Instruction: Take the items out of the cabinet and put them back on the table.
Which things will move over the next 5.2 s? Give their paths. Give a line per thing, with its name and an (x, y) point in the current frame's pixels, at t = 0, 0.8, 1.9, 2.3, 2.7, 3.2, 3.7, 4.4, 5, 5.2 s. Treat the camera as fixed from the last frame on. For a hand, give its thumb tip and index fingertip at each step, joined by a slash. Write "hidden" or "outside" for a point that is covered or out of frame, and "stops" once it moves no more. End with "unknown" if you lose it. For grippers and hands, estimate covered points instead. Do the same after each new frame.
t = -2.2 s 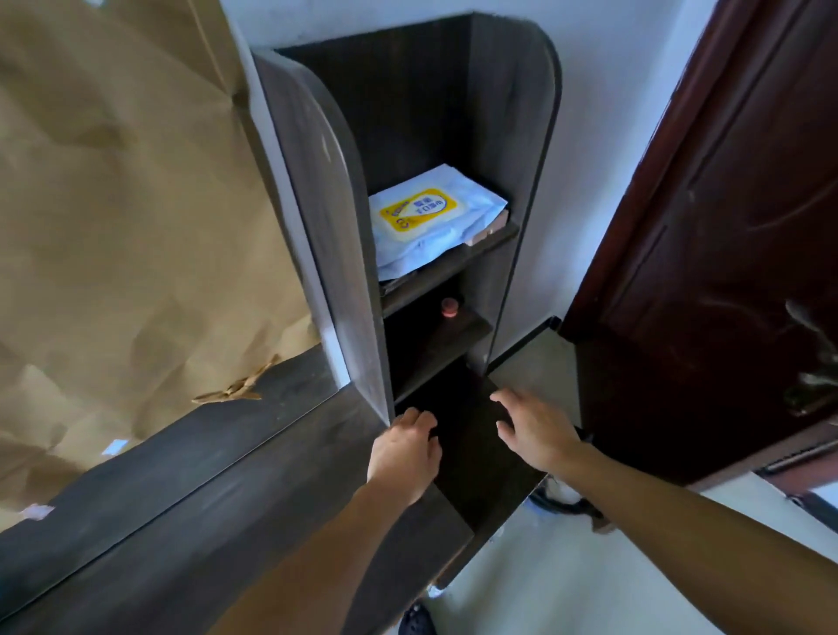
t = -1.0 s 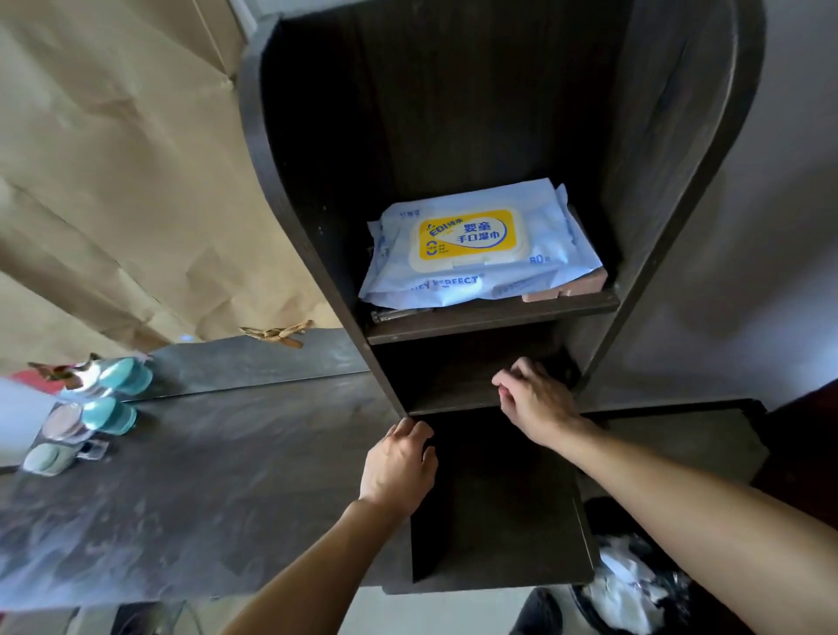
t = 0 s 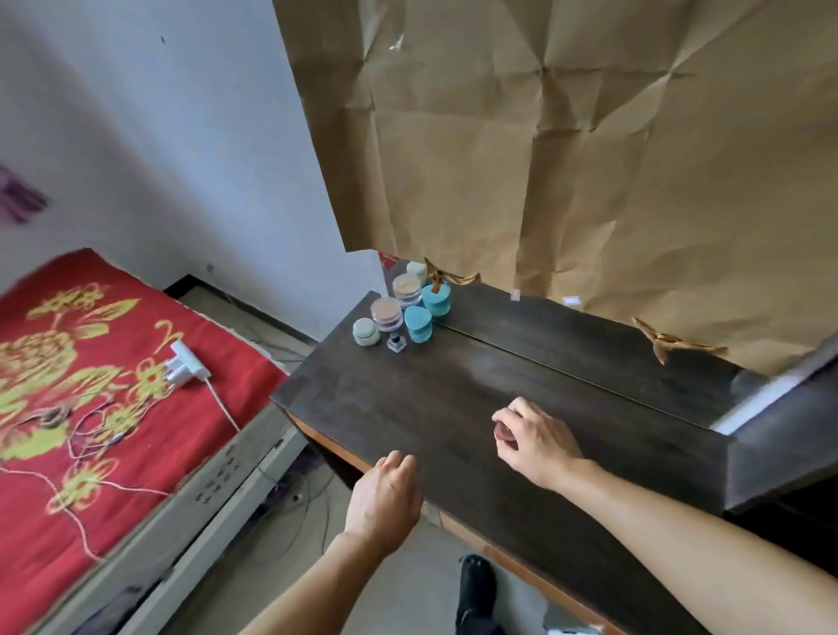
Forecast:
small round red jar: (503, 432) (432, 338) stops
blue wet wipes pack with yellow label: outside outside outside outside outside outside outside outside (564, 458) (485, 420)
left hand: (415, 480)/(411, 478) (389, 411)/(392, 399) (496, 469)/(500, 460) (758, 592)/(748, 587) outside outside outside outside (532, 438)/(523, 414) (452, 411)/(446, 392)
right hand: (500, 441)/(497, 425) (431, 342)/(435, 329) (597, 520)/(613, 505) outside outside outside outside outside (606, 440)/(606, 446) (519, 405)/(520, 406)

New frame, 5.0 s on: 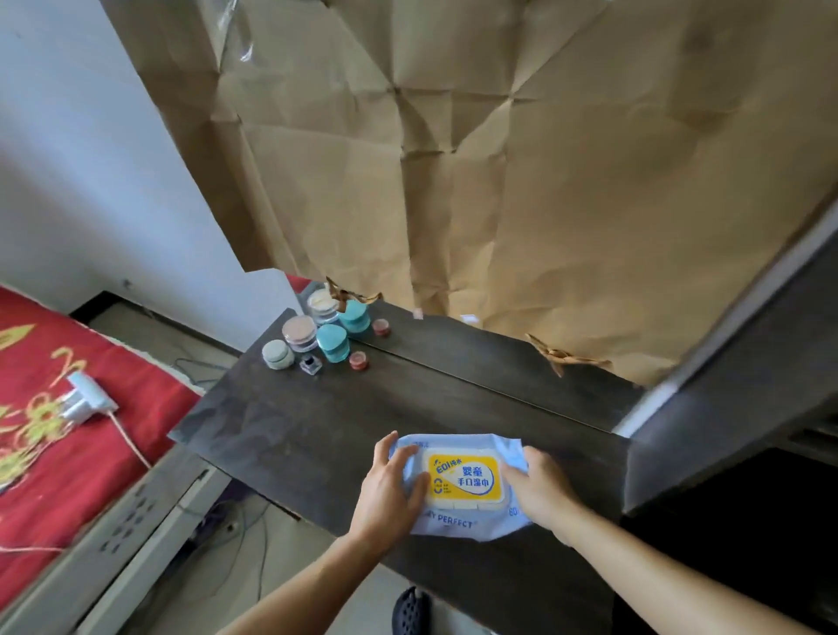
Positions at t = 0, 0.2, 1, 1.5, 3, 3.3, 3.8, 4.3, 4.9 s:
blue wet wipes pack with yellow label: (463, 483) (391, 448) (309, 419) stops
clear rectangular case with white label: hidden hidden hidden hidden outside outside (526, 522) (401, 401) (390, 372)
pink rectangular box: hidden hidden hidden hidden outside outside (667, 589) (467, 433) (424, 388)
left hand: (427, 469)/(420, 442) (352, 443)/(348, 422) (293, 448)/(288, 434) (447, 457)/(439, 462) (796, 503)/outside (806, 572)/outside (515, 566)/(525, 527) (385, 447)/(402, 418) (374, 415)/(389, 387)
right hand: (503, 462)/(504, 467) (423, 429)/(426, 429) (346, 380)/(351, 361) (506, 465)/(503, 436) outside outside outside/(675, 566) (451, 457)/(473, 414) (395, 398)/(428, 373)

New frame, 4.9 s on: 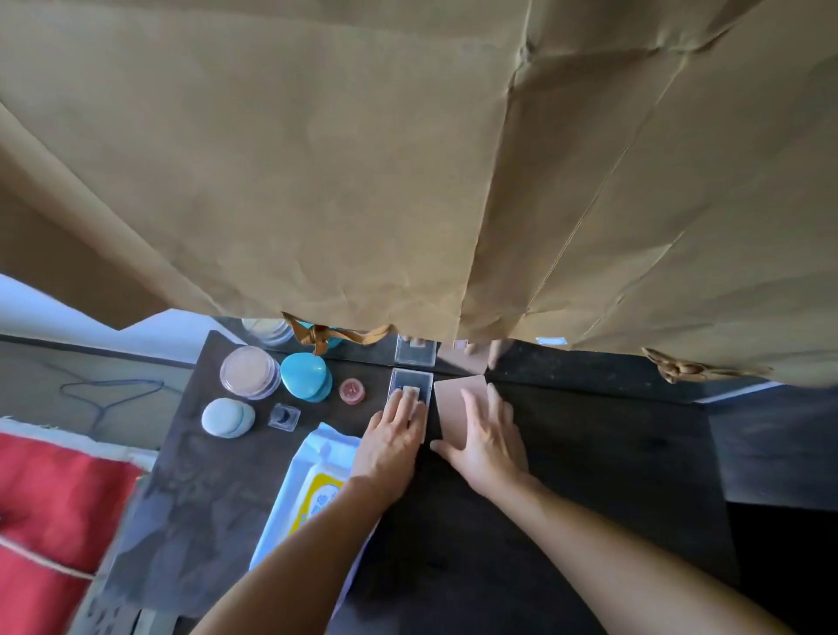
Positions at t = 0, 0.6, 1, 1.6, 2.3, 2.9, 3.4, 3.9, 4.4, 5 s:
blue wet wipes pack with yellow label: (314, 504) (314, 504) (314, 504) (314, 504) (314, 504) (314, 504) (314, 504) (314, 504) (336, 506) (314, 522)
small square blush compact: outside outside outside outside outside outside (621, 504) (518, 422) (527, 413) (527, 413)
left hand: (407, 466)/(413, 418) (481, 475)/(484, 463) outside/(817, 633) outside outside outside outside (427, 604)/(424, 589) (329, 539)/(313, 499) (286, 587)/(278, 538)
right hand: (434, 441)/(464, 389) (547, 457)/(555, 427) outside outside outside outside (637, 535)/(617, 489) (534, 442)/(510, 404) (460, 468)/(448, 454) (347, 514)/(338, 466)

